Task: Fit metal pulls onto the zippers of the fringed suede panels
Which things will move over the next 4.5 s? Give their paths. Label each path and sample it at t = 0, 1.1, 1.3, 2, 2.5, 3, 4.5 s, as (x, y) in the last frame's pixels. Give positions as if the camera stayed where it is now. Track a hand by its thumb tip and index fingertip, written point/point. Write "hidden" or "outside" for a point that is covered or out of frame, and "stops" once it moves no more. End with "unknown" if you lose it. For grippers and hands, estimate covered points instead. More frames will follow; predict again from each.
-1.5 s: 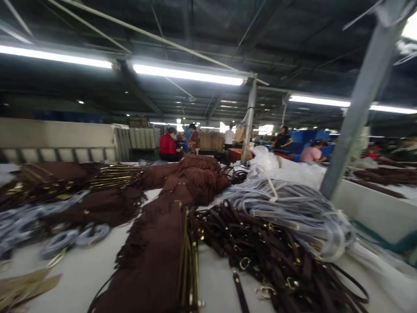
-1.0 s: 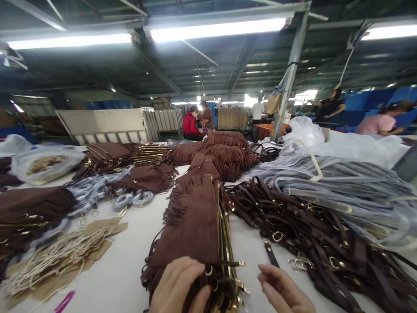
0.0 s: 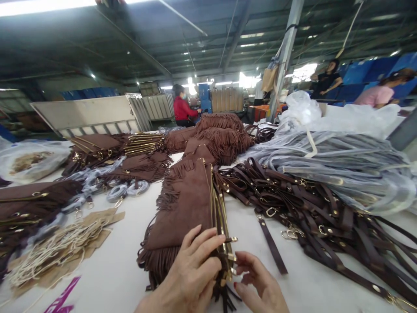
gold metal zipper pulls: (231, 256) (234, 241) (232, 246) (235, 250) stops
left hand: (209, 267)/(221, 271) (221, 261)/(225, 260) (222, 256)/(225, 259) (226, 255)/(230, 258) (230, 262)/(229, 257) (230, 258)/(228, 257) (233, 264)/(227, 268)
right hand: (239, 275)/(237, 253) (234, 247)/(225, 245) (236, 247)/(229, 242) (208, 283)/(215, 264) (241, 264)/(239, 260) (244, 259)/(239, 257) (240, 253)/(237, 257)

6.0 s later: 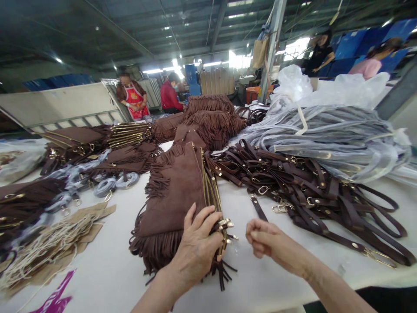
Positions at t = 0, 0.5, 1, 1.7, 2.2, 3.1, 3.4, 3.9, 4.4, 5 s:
gold metal zipper pulls: (227, 228) (227, 228) (227, 233) (227, 234) (229, 234) (227, 234) (228, 235) (230, 243) (231, 240) (230, 236)
right hand: (251, 237)/(250, 235) (219, 267)/(209, 256) (227, 255)/(222, 253) (232, 255)/(222, 249) (232, 252)/(225, 250) (236, 266)/(229, 272) (219, 264)/(220, 259) (233, 259)/(231, 262) (241, 258)/(233, 250) (239, 249)/(231, 245)

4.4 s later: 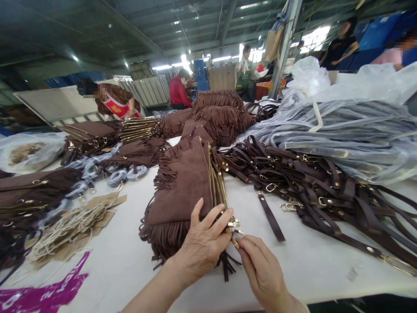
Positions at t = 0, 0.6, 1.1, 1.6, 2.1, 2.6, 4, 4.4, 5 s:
left hand: (229, 235)/(231, 231) (228, 237)/(227, 238) (228, 238)/(228, 239) (226, 239)/(226, 239) (228, 236)/(229, 237) (229, 237)/(229, 238) (229, 239)/(228, 241) (227, 240)/(230, 240) (227, 239)/(227, 243)
right hand: (245, 251)/(237, 242) (244, 242)/(235, 237) (238, 241)/(233, 246) (239, 240)/(232, 242) (242, 249)/(235, 253) (240, 257)/(237, 267) (251, 268)/(250, 281) (244, 254)/(240, 253) (244, 269)/(230, 251)

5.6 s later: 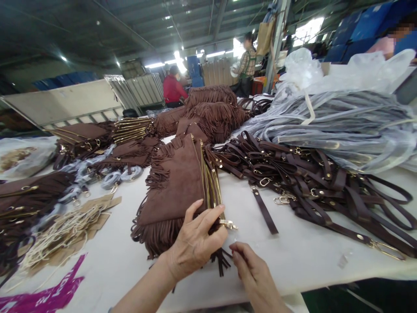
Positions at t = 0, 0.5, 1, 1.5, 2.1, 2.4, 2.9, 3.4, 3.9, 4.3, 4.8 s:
gold metal zipper pulls: (227, 224) (227, 226) (228, 233) (229, 228) (231, 228) (231, 228) (230, 228) (230, 227) (229, 229) stops
left hand: (217, 231)/(223, 232) (223, 235)/(226, 231) (230, 233)/(227, 234) (230, 230)/(227, 230) (231, 228)/(227, 228) (230, 229)/(228, 228) (230, 230)/(227, 230) (231, 231)/(226, 233) (229, 232)/(227, 233) (229, 234)/(226, 234) (226, 235)/(226, 235)
right hand: (233, 251)/(229, 253) (224, 249)/(223, 249) (235, 242)/(232, 246) (240, 239)/(232, 232) (237, 233)/(234, 236) (237, 234)/(233, 235) (235, 238)/(229, 237) (239, 232)/(233, 233) (240, 246)/(231, 239) (238, 240)/(230, 244) (234, 233)/(235, 244)

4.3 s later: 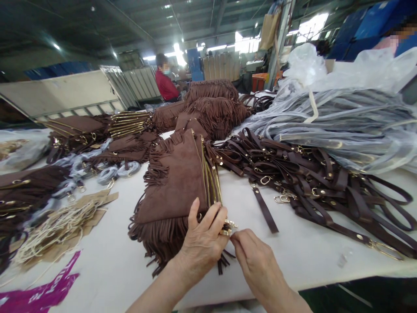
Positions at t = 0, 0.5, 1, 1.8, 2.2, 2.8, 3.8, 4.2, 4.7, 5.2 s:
left hand: (230, 233)/(226, 232) (227, 234)/(225, 234) (224, 236)/(224, 236) (223, 235)/(223, 237) (223, 235)/(225, 234) (223, 237)/(225, 237) (221, 232)/(223, 233) (220, 235)/(221, 240) (222, 237)/(220, 243) (219, 236)/(222, 240)
right hand: (239, 240)/(230, 243) (234, 232)/(235, 243) (228, 236)/(230, 243) (232, 234)/(233, 241) (229, 235)/(226, 236) (228, 228)/(232, 238) (235, 255)/(230, 256) (235, 238)/(229, 248) (230, 235)/(232, 244) (229, 234)/(229, 243)

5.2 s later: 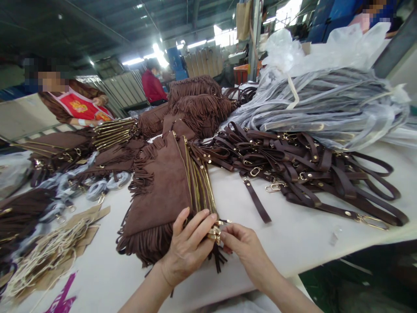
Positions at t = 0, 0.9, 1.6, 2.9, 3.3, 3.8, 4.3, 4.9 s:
gold metal zipper pulls: (216, 232) (216, 231) (215, 232) (212, 233) (213, 226) (226, 224) (229, 217) (228, 214)
left hand: (210, 237)/(214, 239) (209, 236)/(214, 237) (208, 235)/(212, 237) (207, 235)/(212, 238) (211, 230)/(217, 233) (220, 249)/(225, 243) (224, 220)/(222, 223) (223, 217)/(220, 219)
right hand: (220, 233)/(222, 241) (225, 241)/(214, 236) (226, 253)/(220, 261) (222, 244)/(222, 248) (215, 238)/(214, 243) (231, 230)/(227, 234) (234, 219)/(228, 227) (232, 216)/(226, 217)

